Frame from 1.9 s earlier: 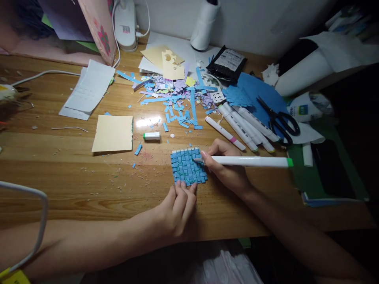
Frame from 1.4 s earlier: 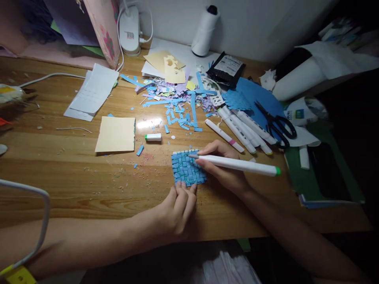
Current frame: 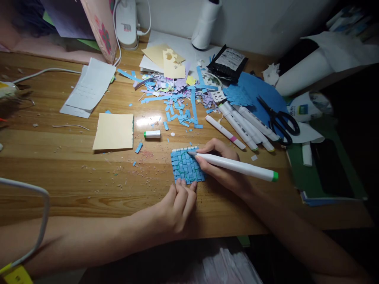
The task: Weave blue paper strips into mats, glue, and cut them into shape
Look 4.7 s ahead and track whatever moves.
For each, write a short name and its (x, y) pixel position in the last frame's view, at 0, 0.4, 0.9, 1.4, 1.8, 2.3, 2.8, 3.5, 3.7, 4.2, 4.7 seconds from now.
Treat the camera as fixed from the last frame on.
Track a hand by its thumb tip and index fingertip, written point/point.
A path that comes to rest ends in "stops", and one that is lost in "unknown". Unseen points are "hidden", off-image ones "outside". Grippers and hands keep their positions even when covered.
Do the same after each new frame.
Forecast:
white marker with green end: (235, 166) (241, 167) (245, 163) (247, 165) (249, 165) (253, 163) (256, 158) (246, 171) (239, 178) (232, 180) (231, 183)
right hand: (197, 158)/(200, 156) (200, 159)/(206, 158) (202, 157)/(208, 159) (202, 161)/(209, 163) (204, 159)/(211, 162) (206, 156)/(215, 161) (210, 155)/(220, 161) (201, 169)/(209, 172) (196, 174)/(204, 177) (192, 171)/(195, 168) (193, 170)/(194, 169)

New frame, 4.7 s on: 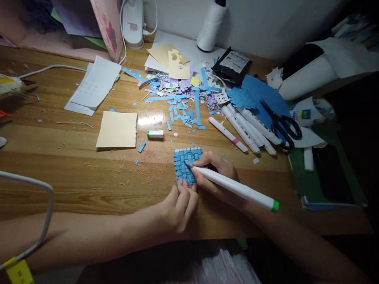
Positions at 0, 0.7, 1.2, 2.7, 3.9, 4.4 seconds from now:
white marker with green end: (233, 185) (229, 184) (230, 181) (236, 177) (254, 157) (263, 147)
left hand: (189, 206)/(196, 187) (190, 206)/(194, 187) (190, 207)/(193, 187) (190, 205)/(195, 187) (156, 132)/(157, 137) (184, 163)/(181, 152)
right hand: (195, 171)/(197, 170) (192, 175)/(194, 172) (193, 175)/(195, 174) (195, 176)/(202, 177) (226, 145)/(221, 137) (244, 129)/(238, 121)

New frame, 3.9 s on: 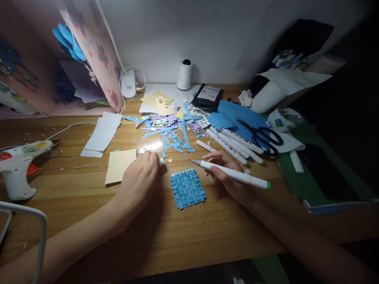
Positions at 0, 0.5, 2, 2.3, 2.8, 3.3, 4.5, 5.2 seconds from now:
white marker with green end: (232, 174) (241, 162) (264, 215) (228, 180) (222, 179) (239, 167) (224, 178) (221, 180)
blue woven paper mat with white edge: (188, 189) (190, 189) (188, 152) stops
blue woven paper mat: (220, 121) (220, 121) (185, 202) (190, 200) (191, 200) (190, 198) (185, 193) (186, 193)
left hand: (154, 163)/(156, 167) (181, 186)/(177, 176) (183, 179)/(186, 177) (182, 188)/(181, 183) (186, 199)/(176, 190) (186, 202)/(176, 186) (203, 249)/(206, 213) (198, 235)/(204, 211)
right hand: (209, 166)/(204, 160) (223, 150)/(217, 144) (234, 222)/(204, 195) (214, 175)/(200, 175) (190, 183)/(203, 187) (212, 159)/(219, 169) (189, 183)/(201, 189) (186, 187)/(195, 189)

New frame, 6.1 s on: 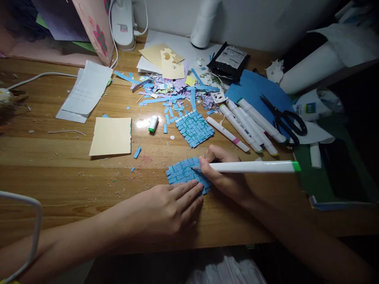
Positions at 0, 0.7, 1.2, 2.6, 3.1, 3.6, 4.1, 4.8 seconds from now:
white marker with green end: (248, 167) (250, 165) (256, 159) (245, 181) (240, 182) (234, 177) (239, 171) (250, 178)
left hand: (191, 220)/(204, 200) (189, 220)/(205, 201) (189, 219)/(204, 202) (190, 225)/(203, 207) (191, 226)/(203, 206) (192, 225)/(200, 207) (191, 230)/(205, 210) (191, 228)/(205, 210)
right hand: (198, 159)/(213, 169) (200, 162)/(217, 172) (207, 162)/(225, 170) (191, 176)/(205, 180) (188, 176)/(201, 182) (187, 182)/(200, 187) (192, 178)/(207, 184) (195, 179)/(209, 184)

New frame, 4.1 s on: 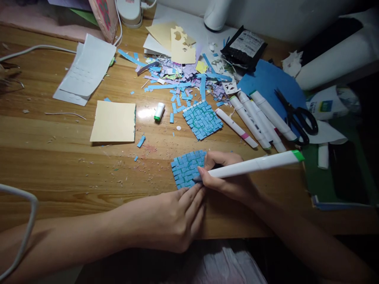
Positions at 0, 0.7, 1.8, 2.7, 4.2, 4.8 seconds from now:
white marker with green end: (250, 166) (263, 173) (257, 175) (257, 168) (270, 154) (275, 180)
left hand: (195, 222)/(209, 203) (195, 220)/(209, 203) (194, 224)/(209, 207) (195, 224)/(206, 207) (193, 222)/(205, 207) (185, 165)/(176, 166)
right hand: (197, 170)/(213, 177) (201, 171)/(216, 177) (201, 174)/(216, 181) (205, 175)/(223, 183) (212, 157)/(228, 168) (211, 166)/(221, 167)

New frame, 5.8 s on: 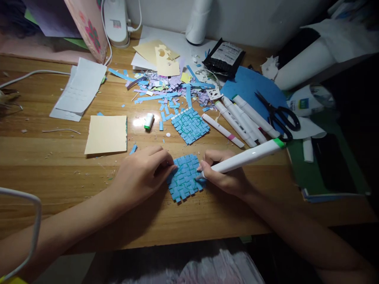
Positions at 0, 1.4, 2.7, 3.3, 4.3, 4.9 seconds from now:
white marker with green end: (243, 159) (250, 157) (232, 175) (236, 171) (241, 156) (241, 158)
right hand: (199, 163)/(216, 173) (204, 157)/(218, 168) (186, 174)/(198, 179) (190, 169)/(203, 177) (198, 166)/(215, 175) (200, 166)/(215, 174)

